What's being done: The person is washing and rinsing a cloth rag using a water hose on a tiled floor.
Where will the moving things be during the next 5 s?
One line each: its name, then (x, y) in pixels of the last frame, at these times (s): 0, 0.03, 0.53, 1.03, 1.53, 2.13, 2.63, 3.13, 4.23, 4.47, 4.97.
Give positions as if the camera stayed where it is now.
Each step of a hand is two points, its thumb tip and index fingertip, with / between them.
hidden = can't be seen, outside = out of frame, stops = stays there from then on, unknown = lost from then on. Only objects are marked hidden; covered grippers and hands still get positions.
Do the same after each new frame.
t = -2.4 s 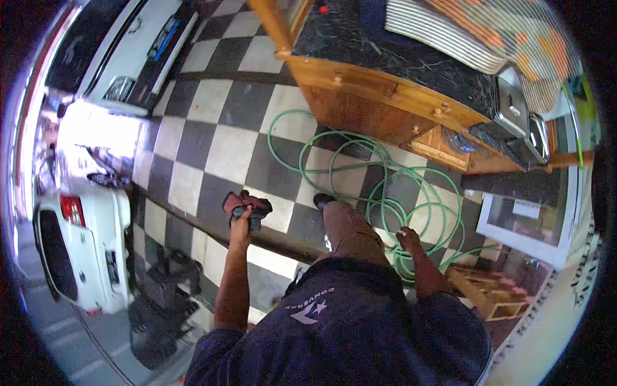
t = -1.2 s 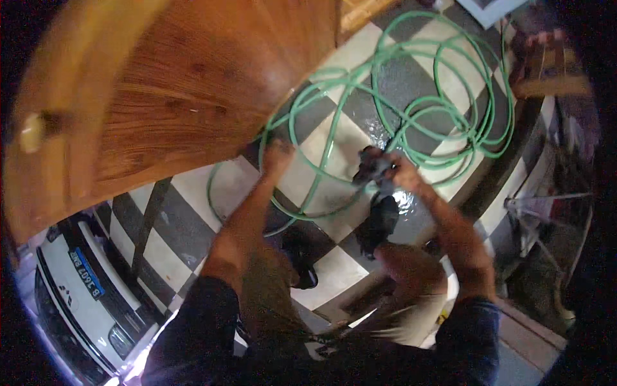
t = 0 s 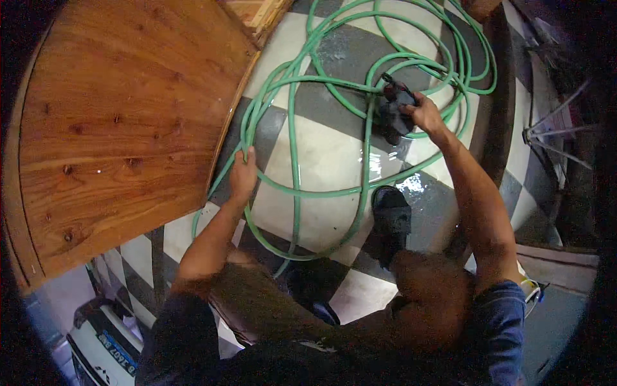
dark grey and maroon cloth rag: (393, 111) (395, 110) (394, 113) (392, 102) (389, 117) (390, 115) (389, 116) (390, 118) (427, 60) (409, 109) (397, 100)
green water hose: (318, 82) (324, 79) (379, 118) (386, 130) (353, 111) (347, 119) (343, 108) (331, 102) (346, 125) (353, 131) (353, 130)
left hand: (252, 151)/(246, 154) (255, 150)/(251, 154) (323, 171)/(317, 166) (331, 186)/(326, 180) (306, 174)/(310, 173) (302, 178)/(309, 178) (294, 177)/(302, 175) (293, 170)/(300, 167) (295, 175)/(302, 172) (300, 177)/(307, 174) (302, 181)/(308, 179)
right hand: (404, 108)/(406, 99) (404, 106)/(406, 98) (407, 91)/(414, 78) (405, 90)/(405, 88) (392, 106)/(395, 97) (398, 120)/(401, 115) (391, 93)/(393, 80) (389, 94)/(392, 91) (456, 28)/(443, 31) (422, 91)/(421, 95) (401, 109)/(409, 102)

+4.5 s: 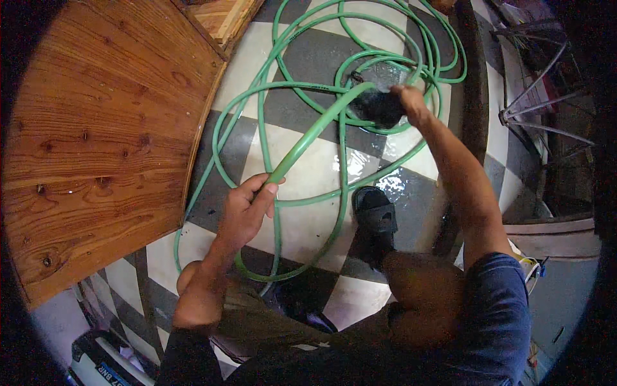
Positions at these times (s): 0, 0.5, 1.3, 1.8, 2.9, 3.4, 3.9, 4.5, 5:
dark grey and maroon cloth rag: (379, 106) (365, 99) (367, 111) (372, 107) (351, 105) (353, 103) (371, 67) (371, 105) (367, 105)
green water hose: (319, 125) (323, 131) (318, 128) (320, 131) (292, 124) (298, 126) (295, 126) (302, 129) (309, 131)
left hand: (274, 187)/(281, 184) (277, 191)/(283, 188) (271, 190)/(277, 187) (273, 194)/(279, 189) (246, 189)/(255, 186) (253, 188)/(261, 184) (250, 190)/(258, 186) (252, 191)/(261, 187) (259, 190)/(265, 187)
right hand: (390, 86)/(389, 90) (370, 108)/(378, 99) (366, 106)/(372, 100) (375, 83)/(372, 86) (370, 108)/(367, 92) (366, 94)/(366, 93) (399, 46)/(394, 46) (386, 123)/(386, 116) (377, 95)/(380, 93)

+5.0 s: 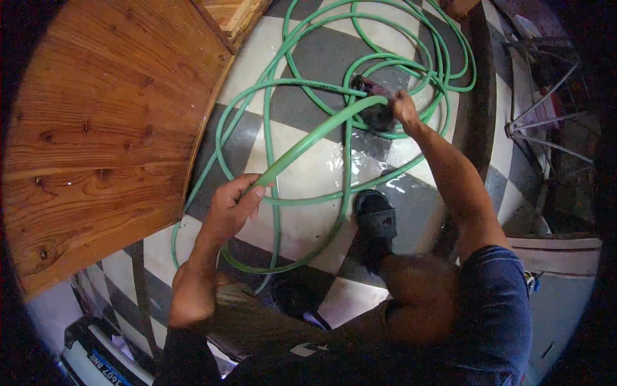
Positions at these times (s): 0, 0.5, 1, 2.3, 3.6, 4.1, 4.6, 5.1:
dark grey and maroon cloth rag: (376, 108) (368, 103) (361, 110) (379, 115) (372, 121) (374, 92) (389, 120) (387, 119)
green water hose: (318, 132) (312, 128) (298, 127) (312, 124) (308, 133) (299, 126) (302, 129) (305, 129)
left hand: (263, 190)/(270, 186) (257, 188)/(265, 183) (248, 186)/(256, 184) (260, 177)/(267, 174) (253, 188)/(261, 183) stops
right hand: (386, 98)/(390, 97) (371, 102)/(367, 101) (377, 101)/(380, 84) (410, 122)/(411, 119) (372, 131)/(372, 107) (386, 71)/(381, 76) (406, 109)/(410, 117) (388, 126)/(385, 111)

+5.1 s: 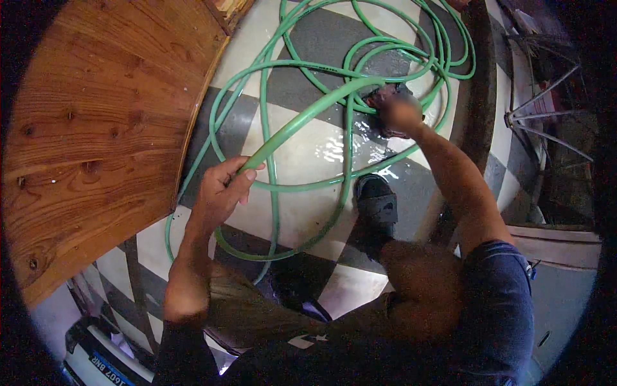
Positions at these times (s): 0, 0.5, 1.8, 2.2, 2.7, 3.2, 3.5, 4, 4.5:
dark grey and maroon cloth rag: (388, 104) (391, 112) (394, 70) (397, 99) (390, 103) (387, 109) (392, 94) (389, 102) (396, 80)
green water hose: (310, 112) (321, 117) (314, 104) (315, 102) (311, 108) (320, 112) (323, 112) (316, 110) (322, 111)
left hand: (254, 173)/(262, 169) (263, 174)/(270, 169) (267, 159)/(271, 157) (263, 160)/(268, 156) (261, 164)/(267, 160) (266, 171)/(271, 165) stops
right hand: (388, 112)/(385, 96) (393, 84)/(397, 84) (427, 38)/(419, 44) (425, 81)/(420, 88) (396, 106)/(406, 99) (391, 98)/(397, 93) (412, 70)/(415, 70) (401, 112)/(409, 108) (407, 61)/(416, 62)

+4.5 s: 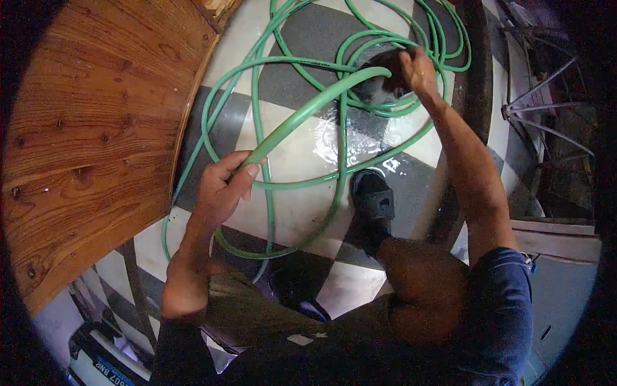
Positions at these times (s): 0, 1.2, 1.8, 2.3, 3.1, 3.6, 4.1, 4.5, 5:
dark grey and maroon cloth rag: (390, 73) (384, 92) (390, 97) (388, 98) (381, 82) (377, 84) (389, 86) (397, 34) (374, 88)
green water hose: (312, 106) (304, 100) (301, 98) (315, 98) (320, 94) (315, 100) (316, 100) (314, 100) (301, 101)
right hand: (401, 53)/(411, 54) (386, 85)/(388, 63) (383, 81)/(383, 72) (376, 91)/(377, 78) (371, 106)/(375, 104) (385, 93)/(387, 93) (393, 56)/(391, 60) outside/(421, 5) (395, 103)/(401, 95)

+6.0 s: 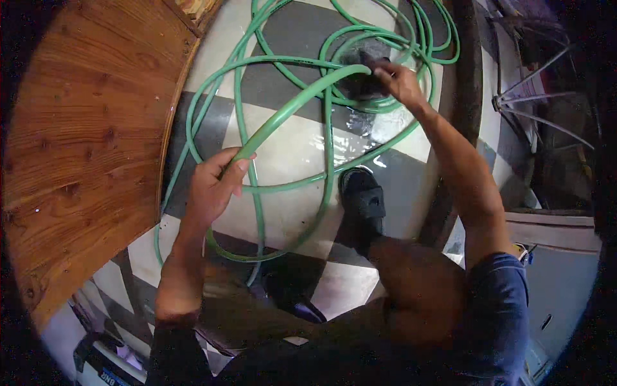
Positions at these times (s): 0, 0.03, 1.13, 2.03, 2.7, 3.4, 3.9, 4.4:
dark grey and maroon cloth rag: (366, 81) (365, 84) (363, 93) (368, 91) (381, 89) (358, 86) (365, 89) (389, 44)
green water hose: (296, 102) (296, 102) (285, 108) (286, 112) (292, 110) (294, 111) (295, 111) (289, 102)
left hand: (244, 165)/(250, 159) (245, 165)/(250, 159) (236, 174)/(242, 167) stops
right hand: (381, 65)/(381, 61) (378, 73)/(377, 69) (373, 85)/(378, 82) (381, 81)/(386, 82) (396, 73)/(395, 66) (370, 78)/(378, 73) (370, 69)/(371, 73) (416, 16)/(399, 15)

